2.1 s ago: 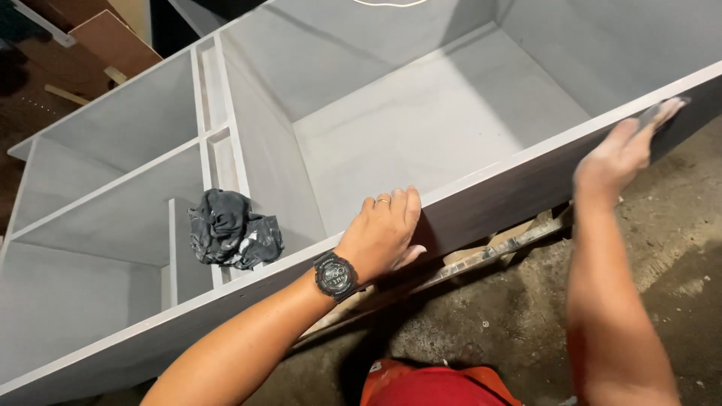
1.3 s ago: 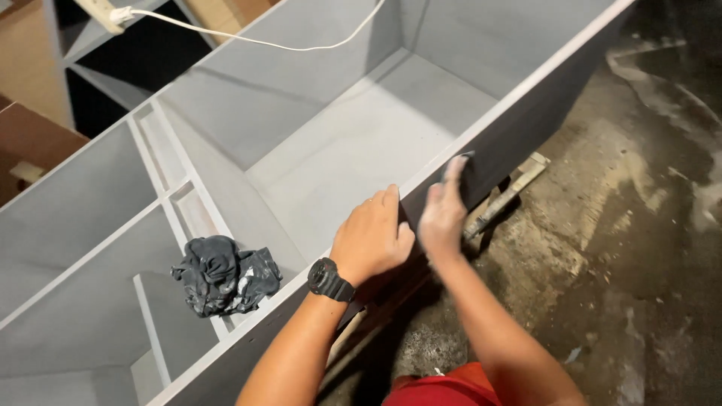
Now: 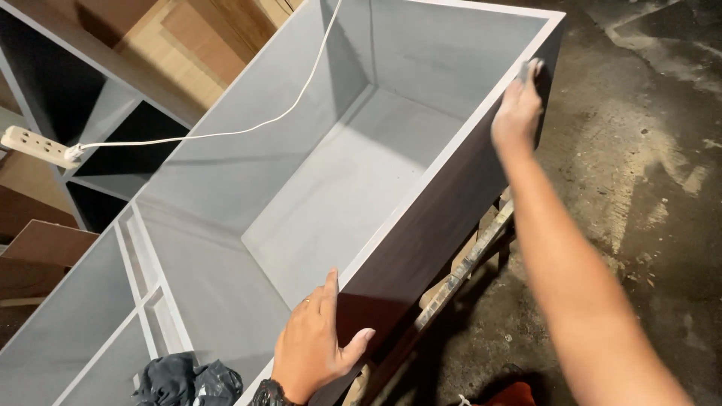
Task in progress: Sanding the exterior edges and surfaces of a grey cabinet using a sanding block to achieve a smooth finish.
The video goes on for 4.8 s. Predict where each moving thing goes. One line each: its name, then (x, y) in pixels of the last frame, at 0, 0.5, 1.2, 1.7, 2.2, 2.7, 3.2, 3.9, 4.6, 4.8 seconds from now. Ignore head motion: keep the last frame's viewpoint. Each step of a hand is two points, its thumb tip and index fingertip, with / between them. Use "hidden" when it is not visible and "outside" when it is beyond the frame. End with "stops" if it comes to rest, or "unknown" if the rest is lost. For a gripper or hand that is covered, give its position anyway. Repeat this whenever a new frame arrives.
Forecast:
dark grey sandpaper pad: (530, 71) (472, 144) (432, 197) (526, 70) (527, 69) (381, 256) (417, 211) (541, 34) (441, 182) (453, 169)
left hand: (369, 329)/(331, 271) (371, 331)/(331, 270) (370, 332)/(333, 273) (372, 331)/(329, 272) (368, 335)/(328, 272) (362, 334)/(325, 275) (354, 318)/(328, 272) (390, 255)/(360, 230) (407, 262)/(364, 226) (406, 264)/(364, 225)
right hand: (517, 81)/(534, 62) (455, 161)/(480, 133) (416, 220)/(435, 188) (515, 80)/(531, 60) (515, 80)/(520, 65) (367, 279)/(382, 245) (404, 231)/(421, 200) (527, 53)/(544, 27) (428, 206)/(444, 172) (436, 192)/(455, 159)

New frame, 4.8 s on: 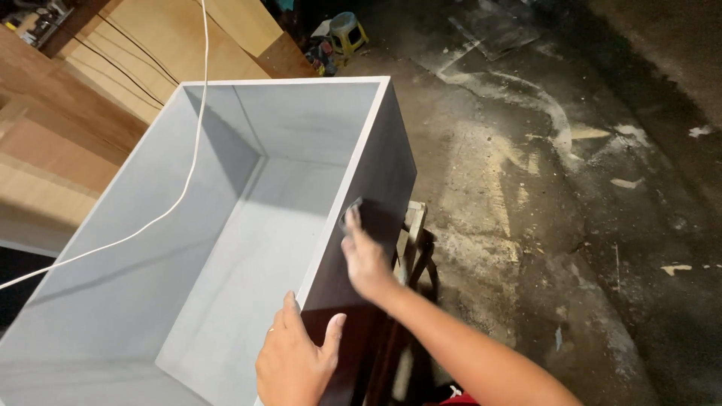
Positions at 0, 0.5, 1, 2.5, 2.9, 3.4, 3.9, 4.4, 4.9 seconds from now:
dark grey sandpaper pad: (352, 215) (389, 97) (354, 191) (321, 295) (351, 214) (390, 99) (345, 237) (335, 257) (380, 115)
right hand: (345, 240)/(351, 207) (385, 105)/(390, 92) (349, 214)/(355, 179) (317, 328)/(320, 285) (344, 240)/(352, 206) (386, 108)/(385, 102) (338, 264)/(345, 229) (327, 286)/(335, 249) (375, 126)/(383, 105)

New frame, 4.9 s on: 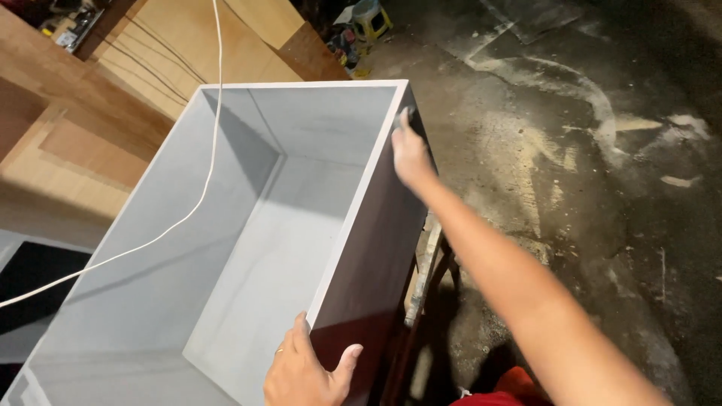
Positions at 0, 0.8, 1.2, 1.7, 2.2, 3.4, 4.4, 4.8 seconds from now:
dark grey sandpaper pad: (403, 118) (384, 150) (392, 182) (361, 285) (414, 124) (397, 155) (382, 218) (334, 357)
left hand: (356, 345)/(298, 314) (348, 348)/(297, 318) (335, 352)/(300, 321) (327, 361)/(304, 324) (325, 357)/(299, 322) (319, 357)/(301, 327) outside outside
right hand: (397, 131)/(405, 107) (377, 173)/(389, 140) (385, 196)/(383, 185) (353, 310)/(360, 274) (411, 133)/(405, 143) (394, 164)/(390, 160) (376, 235)/(376, 248) (325, 391)/(330, 350)

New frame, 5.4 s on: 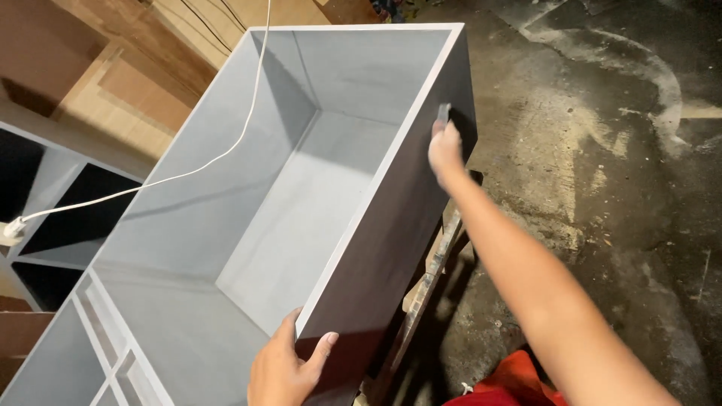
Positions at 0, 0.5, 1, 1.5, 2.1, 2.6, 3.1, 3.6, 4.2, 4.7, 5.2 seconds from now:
dark grey sandpaper pad: (443, 115) (368, 271) (451, 87) (416, 151) (408, 181) (444, 91) (470, 35) (410, 192) (364, 283) (373, 236) (362, 241)
left hand: (331, 335)/(304, 311) (335, 338)/(308, 311) (322, 336)/(306, 312) (284, 328)/(285, 309) (288, 326)/(282, 310) (291, 325)/(283, 311) (302, 322)/(291, 308) (335, 340)/(293, 306) outside/(268, 361) outside/(267, 361) outside/(260, 363)
right hand: (440, 124)/(433, 130) (360, 291)/(369, 255) (451, 93)/(453, 83) (411, 175)/(418, 139) (404, 199)/(409, 164) (434, 111)/(444, 83) (463, 49)/(468, 30) (405, 213)/(406, 182) (359, 302)/(366, 273) (364, 253)/(376, 227) (355, 262)/(364, 234)

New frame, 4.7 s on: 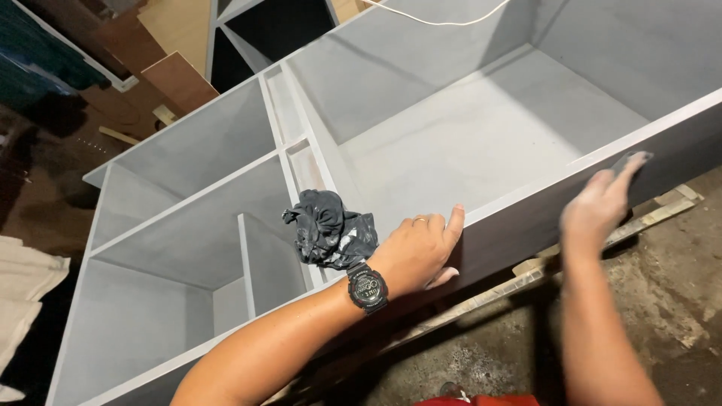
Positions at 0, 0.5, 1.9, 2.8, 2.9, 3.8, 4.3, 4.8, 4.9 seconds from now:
dark grey sandpaper pad: (630, 165) (620, 161) (539, 198) (548, 208) (497, 238) (593, 191) (463, 265) (577, 201) (596, 191)
left hand: (454, 273)/(457, 210) (454, 268)/(461, 205) (459, 274)/(463, 205) (459, 278)/(464, 206) (456, 280)/(464, 206) (467, 286)/(464, 208) (470, 281)/(468, 208) (554, 224)/(537, 167) (579, 213)/(557, 156)
right hand: (602, 177)/(638, 159) (593, 178)/(625, 157) (510, 220)/(539, 192) (525, 221)/(548, 198) (482, 249)/(505, 223) (567, 200)/(590, 186) (452, 286)/(477, 253) (553, 213)/(588, 194) (575, 202)/(605, 183)

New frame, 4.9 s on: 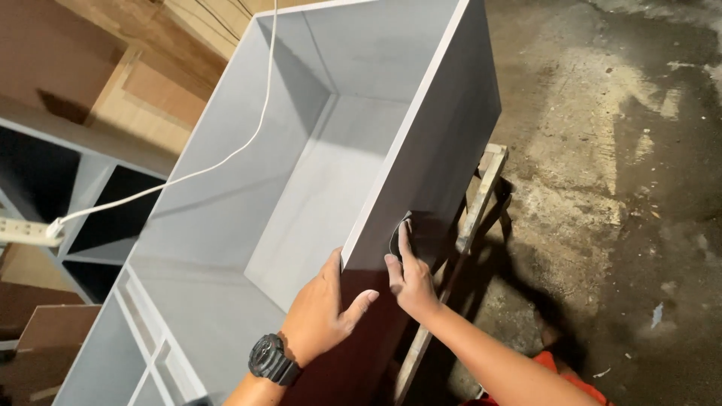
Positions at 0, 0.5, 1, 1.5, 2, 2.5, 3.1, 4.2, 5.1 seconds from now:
dark grey sandpaper pad: (400, 237) (463, 93) (463, 99) (390, 258) (418, 197) (473, 83) (404, 224) (472, 89) (461, 100)
left hand: (372, 296)/(337, 250) (385, 279)/(347, 235) (382, 277)/(349, 238) (380, 283)/(357, 252) (383, 277)/(359, 228) (382, 286)/(342, 233) stops
right hand: (391, 257)/(403, 224) (454, 103)/(465, 82) (458, 105)/(466, 91) (378, 285)/(392, 247) (411, 217)/(417, 191) (469, 91)/(473, 80) (395, 250)/(404, 214) (467, 99)/(471, 89) (459, 114)/(464, 85)

